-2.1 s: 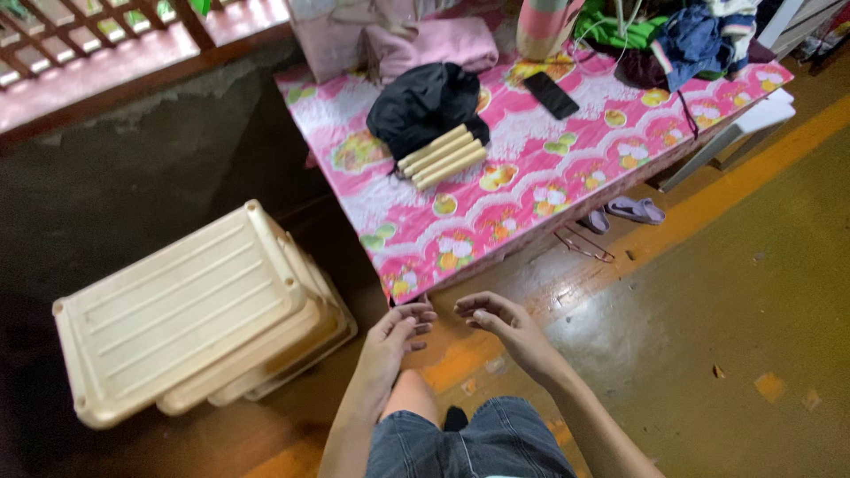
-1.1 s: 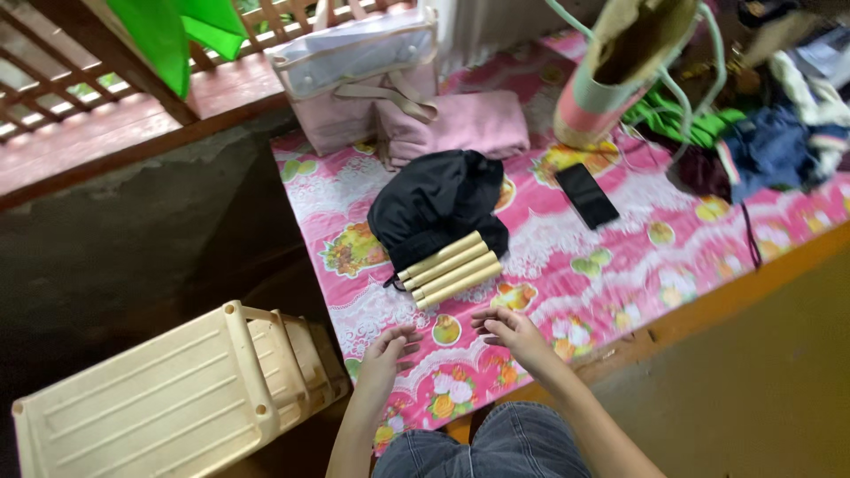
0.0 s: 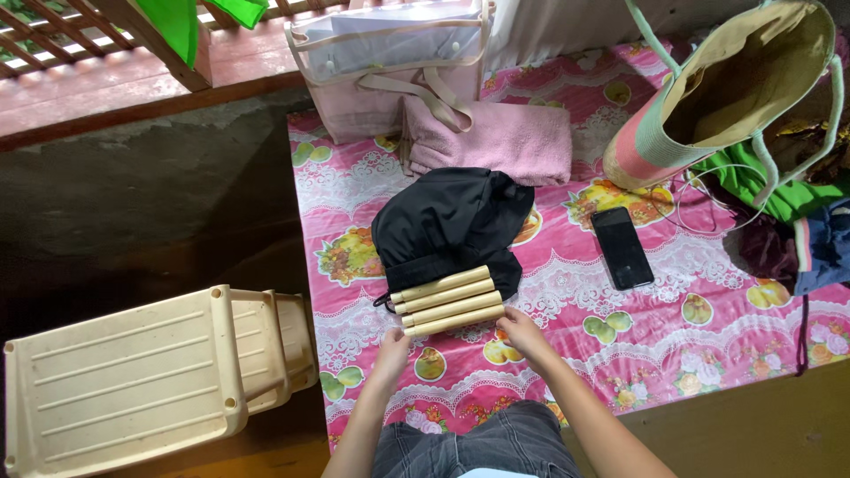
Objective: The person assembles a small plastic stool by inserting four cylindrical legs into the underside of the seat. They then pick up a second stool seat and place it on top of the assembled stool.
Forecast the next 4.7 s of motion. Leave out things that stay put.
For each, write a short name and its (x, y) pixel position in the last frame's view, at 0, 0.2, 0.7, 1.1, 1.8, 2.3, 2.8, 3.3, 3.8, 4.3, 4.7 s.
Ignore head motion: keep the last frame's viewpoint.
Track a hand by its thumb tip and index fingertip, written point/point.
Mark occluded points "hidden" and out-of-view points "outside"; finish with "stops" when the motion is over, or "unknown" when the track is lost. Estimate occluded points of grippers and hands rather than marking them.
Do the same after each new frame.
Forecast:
cream plastic tube leg: (454, 321) (455, 325) (454, 347) (431, 376) outside outside (136, 472) (185, 389) (174, 409) (185, 407) (185, 404)
left hand: (408, 338)/(407, 332) (412, 341)/(410, 336) (416, 358)/(403, 345) (395, 385)/(376, 369) (304, 473)/(295, 454) outside (233, 451)/(245, 439) (228, 399)/(244, 394) (215, 395)/(230, 385) stops
right hand: (500, 323)/(497, 311) (500, 325)/(496, 314) (505, 342)/(499, 331) (492, 351)/(487, 349) (334, 461)/(336, 433) outside (185, 437)/(194, 415) (179, 387)/(183, 369) (174, 418)/(173, 402) (179, 416)/(176, 397) (182, 413)/(182, 394)

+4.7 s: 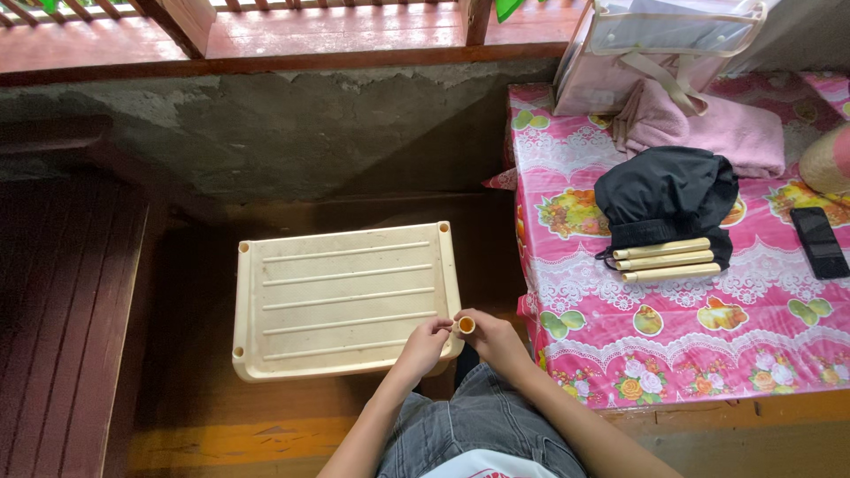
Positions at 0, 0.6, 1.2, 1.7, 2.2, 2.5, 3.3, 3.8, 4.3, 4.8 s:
left hand: (447, 329)/(452, 325) (446, 331)/(451, 327) (456, 342)/(461, 319) (457, 337)/(458, 319) (458, 338)/(461, 319) (457, 338)/(462, 322) (456, 337)/(461, 318) (437, 331)/(448, 321) (428, 351)/(445, 343) (502, 381)/(518, 375)
right hand: (459, 335)/(458, 317) (460, 337)/(454, 321) (455, 339)/(472, 324) (450, 328)/(474, 330) (450, 330)/(468, 327) (450, 330)/(472, 329) (451, 324)/(469, 326) (479, 341)/(484, 326) (504, 364)/(498, 355) (594, 402)/(576, 393)

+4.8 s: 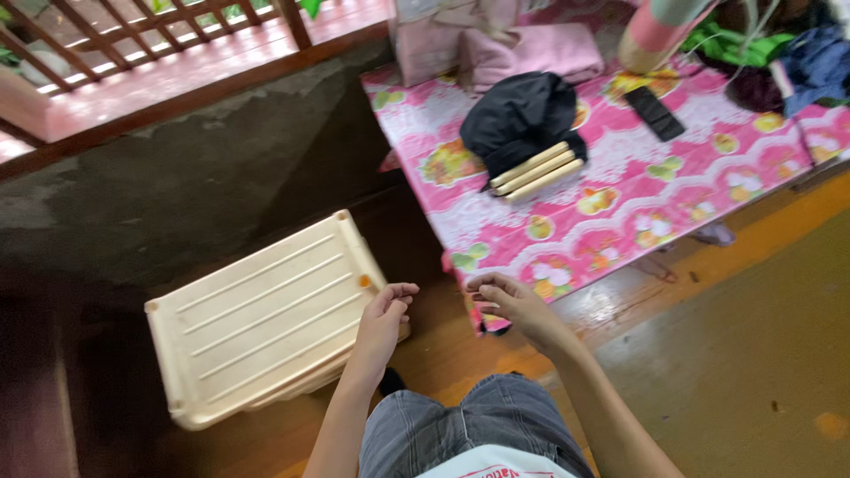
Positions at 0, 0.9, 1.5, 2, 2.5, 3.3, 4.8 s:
cream plastic tube leg: (545, 181) (545, 181) (545, 181) (545, 181) (539, 193) (564, 184) outside
left hand: (401, 302)/(416, 292) (568, 292)/(577, 281) (569, 201)/(579, 196) (509, 210)/(510, 203) (505, 215)/(493, 213) (538, 221)/(514, 217) outside
right hand: (484, 287)/(472, 289) (672, 275)/(652, 275) (672, 187)/(652, 189) (609, 173)/(593, 172) (581, 181)/(571, 176) (617, 164)/(604, 161) (473, 402)/(462, 398)

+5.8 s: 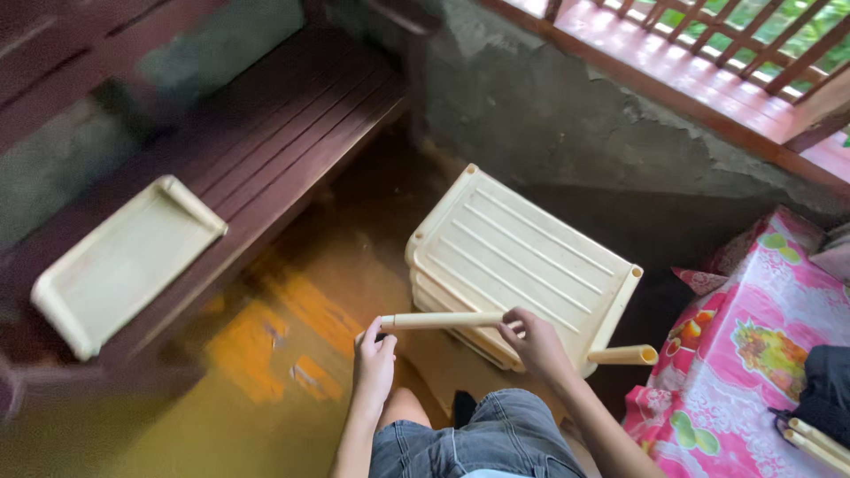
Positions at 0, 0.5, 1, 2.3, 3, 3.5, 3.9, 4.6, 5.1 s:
cream plastic tube leg: (442, 320) (435, 276) (454, 262) (430, 234) stops
left hand: (391, 336)/(381, 319) (386, 278)/(386, 263) (411, 261)/(416, 257) (419, 246)/(428, 247) (419, 246)/(428, 247) (416, 244)/(426, 241) stops
right hand: (499, 326)/(504, 322) (483, 291)/(484, 297) (479, 260)/(480, 255) (420, 227)/(425, 216) (417, 226)/(424, 216) (422, 229)/(430, 215) (415, 221)/(434, 214) (418, 231)/(435, 227) (418, 230)/(437, 233)

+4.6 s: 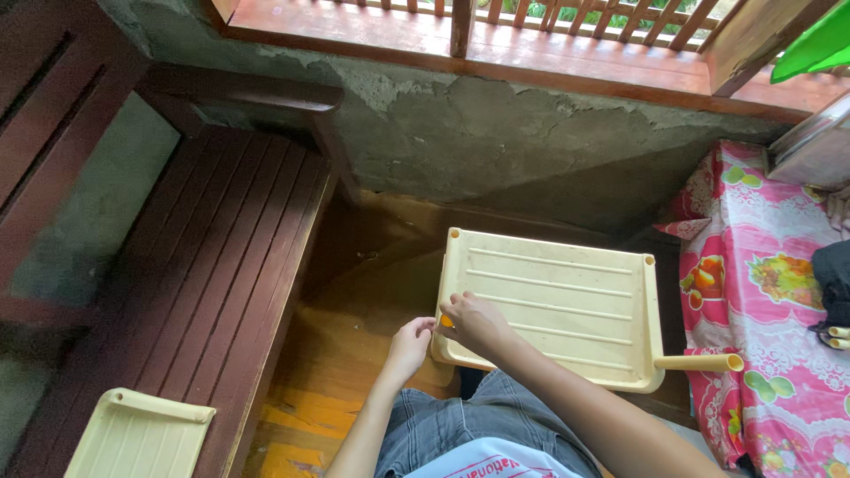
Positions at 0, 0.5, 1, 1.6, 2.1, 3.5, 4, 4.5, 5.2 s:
left hand: (427, 330)/(433, 321) (426, 329)/(432, 319) (428, 327)/(434, 318) (436, 334)/(441, 312) (432, 337)/(438, 319) (435, 354)/(449, 356) (515, 382)/(527, 382) outside outside
right hand: (436, 331)/(450, 316) (437, 332)/(456, 323) (436, 330)/(458, 317) (428, 330)/(453, 321) (436, 334)/(453, 322) (503, 366)/(496, 371) (624, 411)/(600, 407) outside outside

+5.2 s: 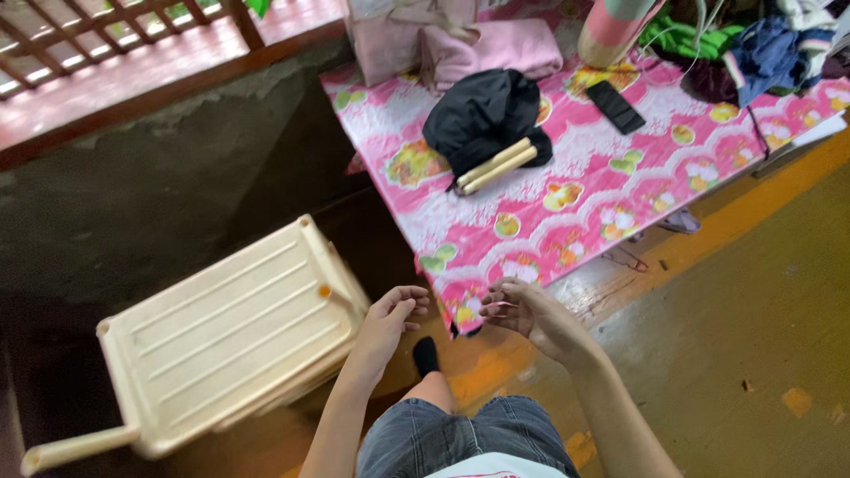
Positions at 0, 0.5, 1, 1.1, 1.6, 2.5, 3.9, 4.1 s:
cream plastic tube leg: (499, 171) (499, 171) (499, 171) (499, 171) (482, 192) (489, 205) (356, 397) (328, 417)
left hand: (410, 299)/(425, 296) (429, 225)/(441, 223) (456, 208)/(464, 204) (456, 209)/(464, 206) (449, 220)/(447, 222) (462, 227)/(460, 229) (332, 446)/(322, 440) (306, 466)/(299, 458)
right hand: (509, 285)/(497, 293) (512, 198)/(498, 207) (528, 158)/(520, 169) (529, 157)/(521, 168) (526, 175)/(519, 175) (529, 190)/(521, 191) (394, 349)/(398, 346) (368, 366)/(372, 361)

